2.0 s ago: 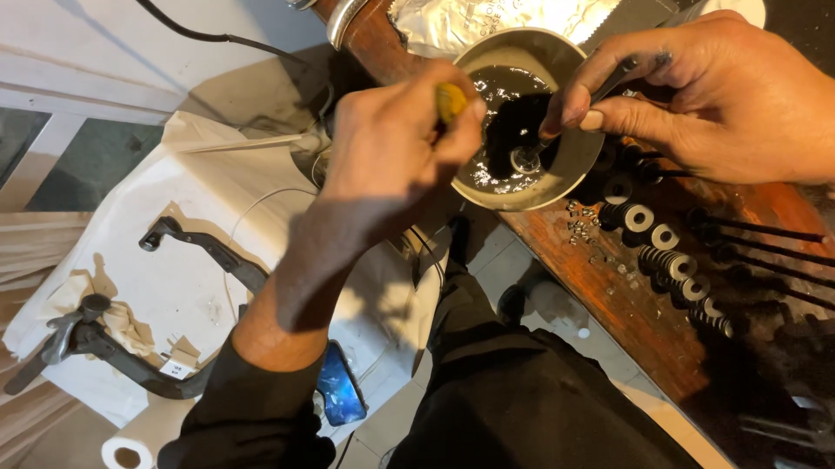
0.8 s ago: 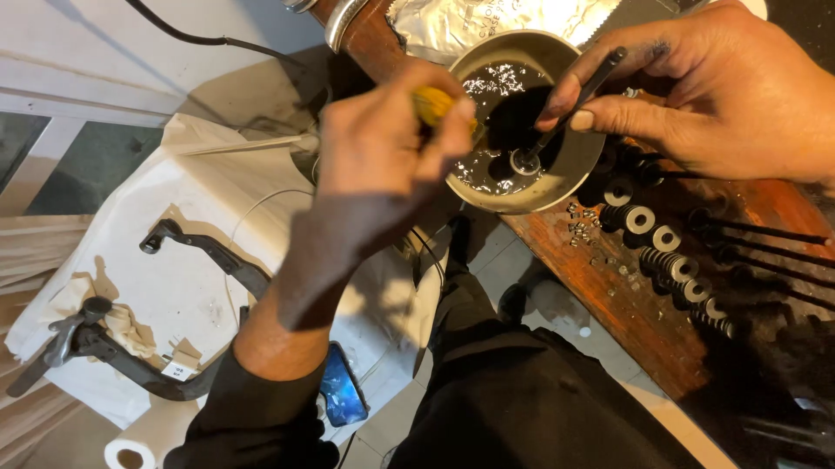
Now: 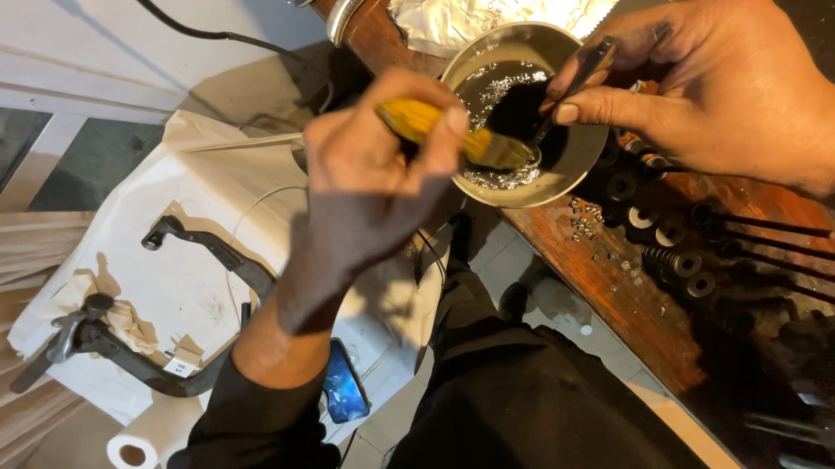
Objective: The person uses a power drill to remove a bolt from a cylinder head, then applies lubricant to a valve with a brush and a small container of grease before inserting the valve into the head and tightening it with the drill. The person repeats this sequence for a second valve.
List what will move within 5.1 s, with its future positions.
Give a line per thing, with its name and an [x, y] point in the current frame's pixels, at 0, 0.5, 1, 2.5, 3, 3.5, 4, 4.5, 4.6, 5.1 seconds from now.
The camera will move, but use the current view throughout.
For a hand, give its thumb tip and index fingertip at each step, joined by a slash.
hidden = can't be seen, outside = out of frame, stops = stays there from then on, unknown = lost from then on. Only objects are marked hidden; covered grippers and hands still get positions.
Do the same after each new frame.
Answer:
yellow-handled paintbrush: [457, 135] [428, 123] [429, 127] [428, 143] [406, 149] stops
dark engine valve: [564, 100] [593, 83] [591, 79] [747, 193] [749, 197] [724, 198] [708, 211] stops
left hand: [459, 122]/[451, 122] [416, 99]/[411, 92] [413, 105]/[405, 101] [441, 139]/[382, 68] [359, 249]/[314, 222] [439, 279]/[408, 252] [481, 302]/[462, 274] [568, 332]/[573, 309] [567, 333]/[574, 310] [551, 335]/[548, 318]
right hand: [573, 112]/[574, 91] [589, 91]/[587, 67] [596, 87]/[597, 60] [749, 225]/[768, 173] [756, 219]/[751, 198] [726, 218]/[719, 199] outside/[828, 160] [768, 255]/[796, 214] [759, 246]/[789, 215] [766, 254]/[814, 186]

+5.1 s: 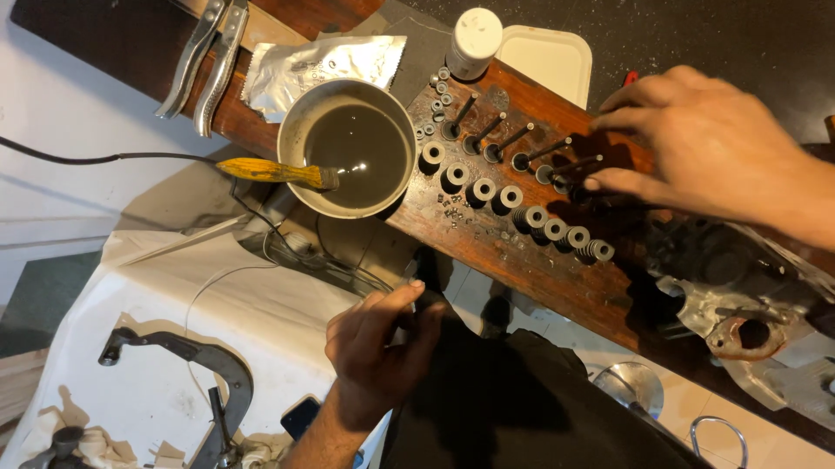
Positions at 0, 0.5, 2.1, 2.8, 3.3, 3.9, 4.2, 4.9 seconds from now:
stained off-white rag: [266, 453] [266, 453] outside outside outside outside outside outside
left hand: [436, 303]/[418, 288] [425, 387]/[412, 363] outside outside outside outside outside outside

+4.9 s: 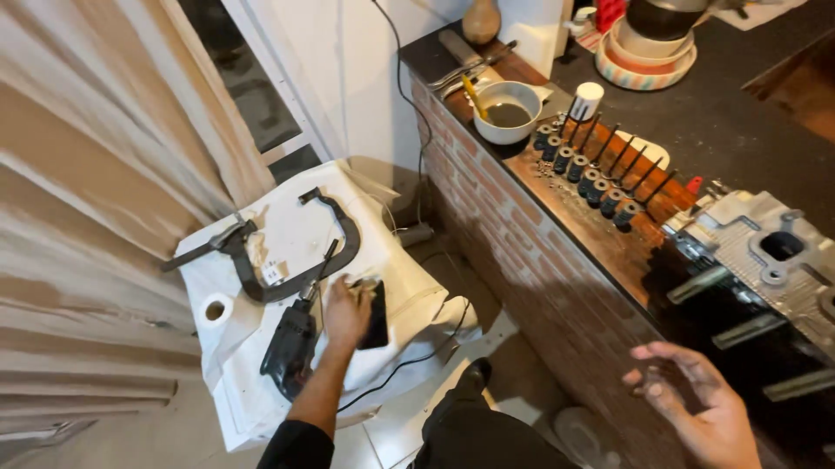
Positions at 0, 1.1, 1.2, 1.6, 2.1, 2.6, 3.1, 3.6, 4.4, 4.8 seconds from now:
dark engine valve: [618, 156] [618, 156] [618, 156] [605, 173] [579, 203] [649, 366] outside outside outside outside
left hand: [371, 295]/[351, 276] [566, 145]/[569, 143] [578, 136]/[578, 129] [586, 140]/[579, 142] [584, 196]/[607, 174] [665, 366]/[690, 359] outside outside outside outside
right hand: [654, 389]/[653, 349] [736, 123]/[741, 106] [664, 226]/[672, 210] [601, 332]/[620, 310] [574, 300]/[592, 268] [639, 390]/[645, 370] outside outside outside outside

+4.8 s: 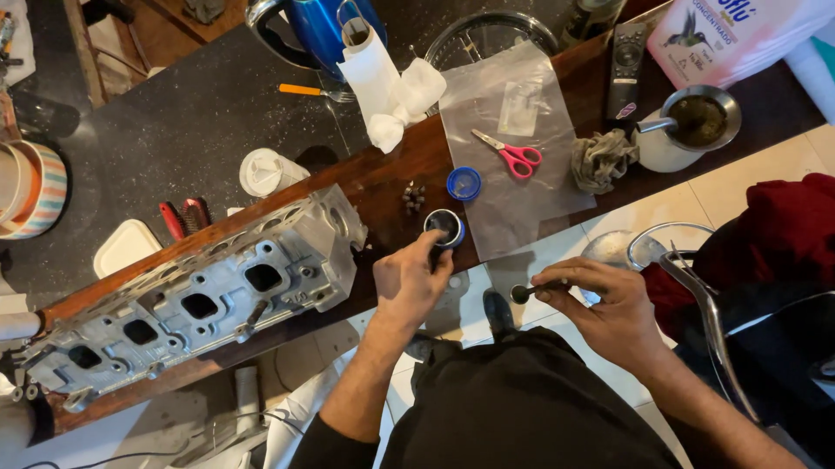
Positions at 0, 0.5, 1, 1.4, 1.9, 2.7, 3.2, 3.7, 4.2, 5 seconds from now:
dark engine valve: [541, 289] [543, 288] [539, 292] [550, 278] [570, 264] [577, 274] [576, 270] [570, 271] [567, 264] [404, 267]
left hand: [447, 257]/[443, 239] [450, 265]/[443, 239] [450, 273]/[445, 245] [460, 304]/[466, 272] [481, 360]/[493, 307] [429, 264]/[432, 235] [427, 267]/[426, 249] [432, 262]/[432, 236] [443, 299]/[446, 273] [385, 414]/[338, 321]
right hand: [541, 291]/[538, 284] [541, 290]/[539, 282] [538, 293]/[536, 286] [553, 281]/[556, 269] [579, 259]/[576, 250] [588, 270]/[587, 256] [585, 267]/[582, 255] [580, 270]/[578, 254] [577, 262]/[574, 253] [403, 267]/[403, 256]

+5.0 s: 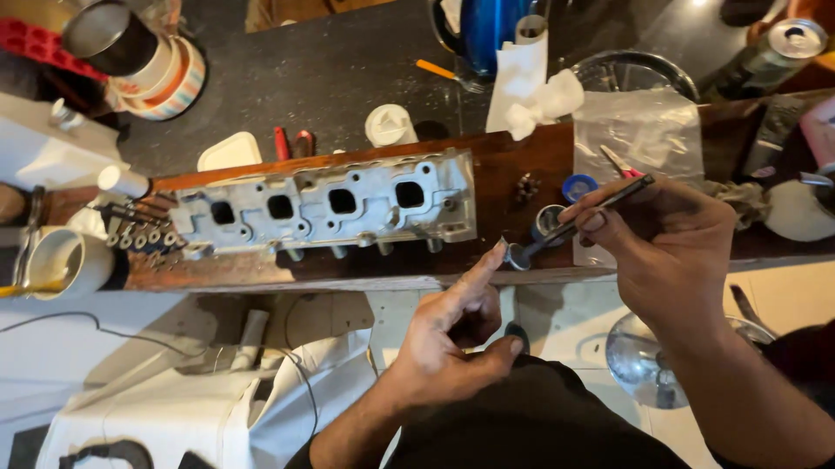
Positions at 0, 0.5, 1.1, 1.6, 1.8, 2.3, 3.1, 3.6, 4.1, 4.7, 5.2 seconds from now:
dark engine valve: [579, 219] [536, 209] [541, 207] [534, 224] [531, 234] [530, 227] [531, 222] [522, 243] [520, 238] [502, 239] [489, 237]
left hand: [510, 347]/[505, 246] [489, 346]/[470, 251] [496, 326]/[479, 263] [494, 337]/[465, 258] [494, 338]/[473, 260] [496, 354]/[479, 273] [500, 337]/[479, 276] [498, 348]/[465, 260] [498, 354]/[472, 274] [466, 296]/[404, 245] [479, 281]/[424, 201]
right hand: [584, 218]/[590, 206] [535, 211]/[546, 194] [539, 205]/[558, 191] [529, 234]/[547, 207] [523, 249]/[541, 220] [521, 236]/[541, 214] [522, 221]/[548, 213] [510, 248]/[536, 229] [508, 240]/[532, 226] [487, 244]/[517, 229] [492, 262]/[497, 249]

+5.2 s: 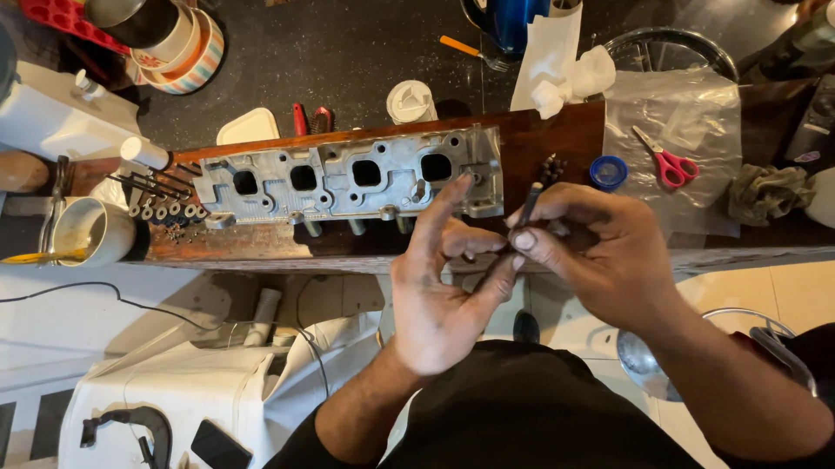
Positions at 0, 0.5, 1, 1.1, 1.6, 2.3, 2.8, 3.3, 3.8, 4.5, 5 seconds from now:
dark engine valve: [524, 221] [567, 213] [556, 214] [556, 214] [557, 212] [557, 217] [566, 212] [561, 215] [474, 258] [59, 234] [144, 207]
left hand: [512, 265]/[459, 181] [535, 385]/[495, 256] [551, 382]/[505, 263] [553, 375]/[508, 266] [546, 353]/[506, 270] [548, 355]/[507, 277] [541, 367]/[497, 265] [545, 368]/[505, 273] [438, 372]/[399, 335] [168, 417]/[138, 407] outside
right hand: [524, 247]/[530, 234] [573, 220]/[576, 203] [558, 221]/[560, 210] [559, 220]/[562, 210] [563, 222]/[572, 205] [555, 230]/[568, 215] [566, 228]/[579, 204] [561, 225]/[571, 207] [479, 262]/[475, 245] [56, 231]/[57, 218] [148, 210]/[139, 195]

